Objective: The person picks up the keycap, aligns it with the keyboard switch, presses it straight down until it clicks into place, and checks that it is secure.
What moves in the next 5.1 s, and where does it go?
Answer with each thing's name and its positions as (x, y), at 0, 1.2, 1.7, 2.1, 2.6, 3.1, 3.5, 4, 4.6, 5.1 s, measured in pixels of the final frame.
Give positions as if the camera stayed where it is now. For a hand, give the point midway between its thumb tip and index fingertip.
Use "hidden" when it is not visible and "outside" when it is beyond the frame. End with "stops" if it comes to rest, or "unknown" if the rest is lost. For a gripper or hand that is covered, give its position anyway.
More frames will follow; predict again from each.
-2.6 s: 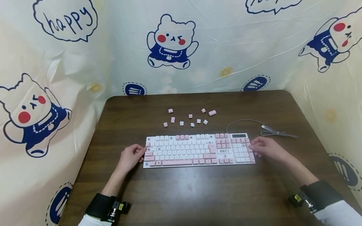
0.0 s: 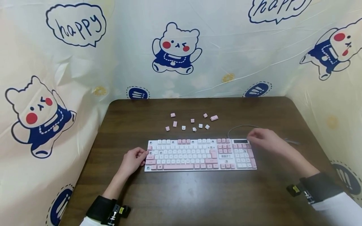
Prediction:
white keycap: (194, 129) (194, 129) (194, 130) (193, 130) (193, 129) (201, 133) (216, 137) (236, 144) (246, 151) (245, 149)
right hand: (242, 140) (192, 132) (188, 131) (187, 131) (187, 131) (194, 134) (210, 138) (229, 146) (240, 152) (239, 152)

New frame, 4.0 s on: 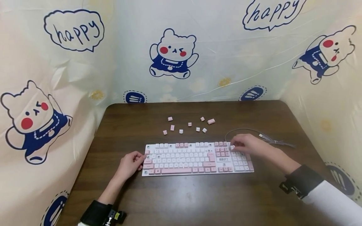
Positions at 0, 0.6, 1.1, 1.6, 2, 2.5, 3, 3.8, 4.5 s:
white keycap: (232, 147) (242, 153) stops
right hand: (226, 149) (237, 154) (236, 154) (238, 151) (238, 154) stops

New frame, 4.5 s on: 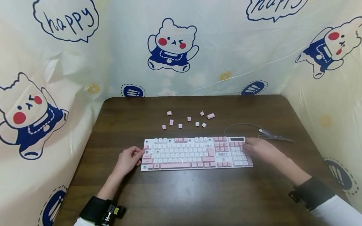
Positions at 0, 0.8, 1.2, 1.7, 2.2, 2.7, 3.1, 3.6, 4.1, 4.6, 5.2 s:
right hand: (239, 152) (239, 152) (237, 150) (234, 147) (235, 144) (234, 144) (233, 142) (235, 144) (236, 142) (235, 139) (211, 117)

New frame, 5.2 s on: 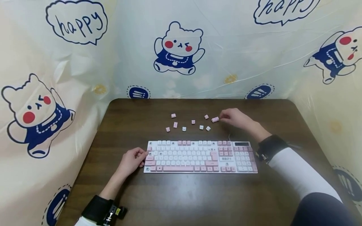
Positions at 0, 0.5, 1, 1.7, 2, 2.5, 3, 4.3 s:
wide pink keycap: (215, 119) (215, 119) (216, 123) (214, 140) (212, 146) (212, 148) stops
right hand: (215, 120) (210, 120) (211, 124) (208, 141) (208, 146) (206, 149) (206, 150) (206, 147)

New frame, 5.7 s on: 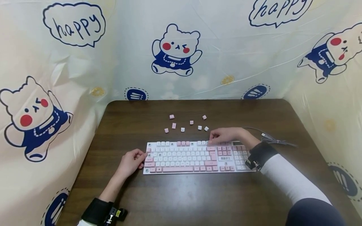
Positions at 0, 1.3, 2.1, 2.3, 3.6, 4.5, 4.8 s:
white keycap: (200, 127) (200, 127) (198, 128) (198, 128) (214, 142) stops
right hand: (206, 143) (198, 127) (191, 130) (191, 130) (207, 144) stops

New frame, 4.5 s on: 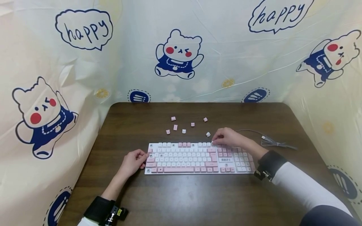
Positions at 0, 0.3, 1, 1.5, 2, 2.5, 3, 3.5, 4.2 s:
right hand: (207, 143) (207, 144) (207, 145) (207, 146) (207, 146) (206, 145) (204, 130) (203, 121) (200, 121)

